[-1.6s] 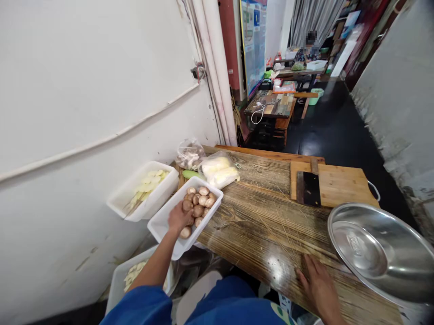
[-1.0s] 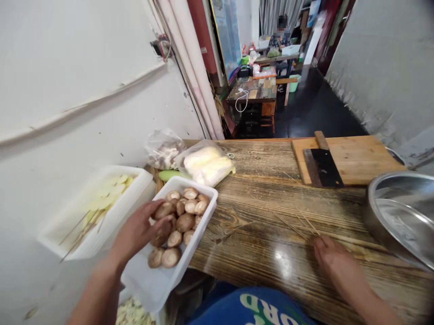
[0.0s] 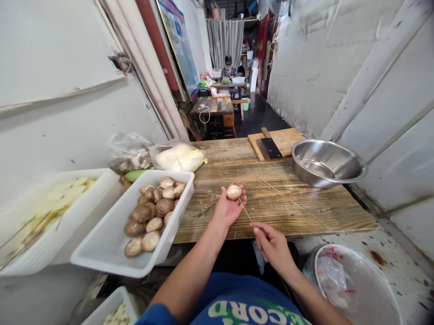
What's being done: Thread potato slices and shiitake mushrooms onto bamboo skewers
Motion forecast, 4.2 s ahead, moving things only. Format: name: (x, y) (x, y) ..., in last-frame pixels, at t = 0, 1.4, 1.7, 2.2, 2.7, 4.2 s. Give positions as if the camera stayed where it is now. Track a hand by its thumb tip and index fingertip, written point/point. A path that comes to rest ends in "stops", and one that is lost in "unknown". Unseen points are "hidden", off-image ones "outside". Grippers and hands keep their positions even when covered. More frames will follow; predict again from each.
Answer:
large shiitake mushroom: (234, 191) (223, 219) (222, 219) (224, 227) (230, 203) (224, 200)
bamboo skewer: (248, 217) hidden hidden hidden (262, 179) (240, 221)
left hand: (225, 185)/(235, 185) (219, 210)/(226, 210) (219, 210)/(225, 211) (221, 216)/(229, 215) (229, 201)/(230, 197) (222, 194)/(226, 193)
right hand: (253, 228)/(246, 226) (269, 192)/(271, 187) (260, 191)/(261, 186) (262, 196)/(259, 198) (268, 189)/(270, 184) (249, 238)/(240, 227)

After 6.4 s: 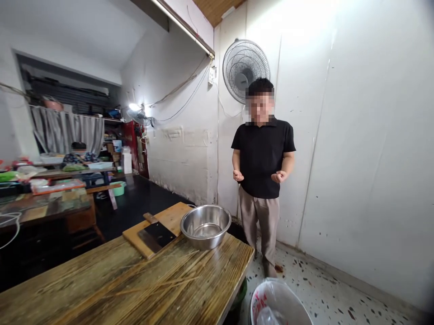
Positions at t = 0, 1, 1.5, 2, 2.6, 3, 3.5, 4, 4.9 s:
large shiitake mushroom: hidden hidden hidden hidden outside outside (127, 324) outside outside

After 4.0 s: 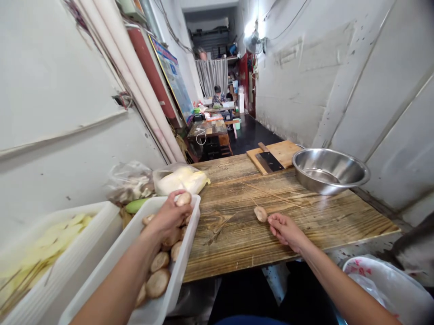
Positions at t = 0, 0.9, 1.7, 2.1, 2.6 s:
large shiitake mushroom: (260, 214) (276, 254) (285, 254) (279, 253) (279, 258)
small shiitake mushroom: (182, 200) (242, 197) (245, 196) (246, 200) (248, 203)
bamboo skewer: (258, 211) (267, 233) (275, 229) (271, 233) (271, 236)
left hand: (196, 206)/(188, 191) (241, 196)/(241, 191) (247, 195)/(245, 190) (244, 199)/(245, 196) (249, 203)/(250, 198)
right hand: (267, 218)/(271, 224) (292, 265)/(276, 248) (301, 265)/(283, 250) (293, 262)/(278, 250) (292, 267)/(277, 257)

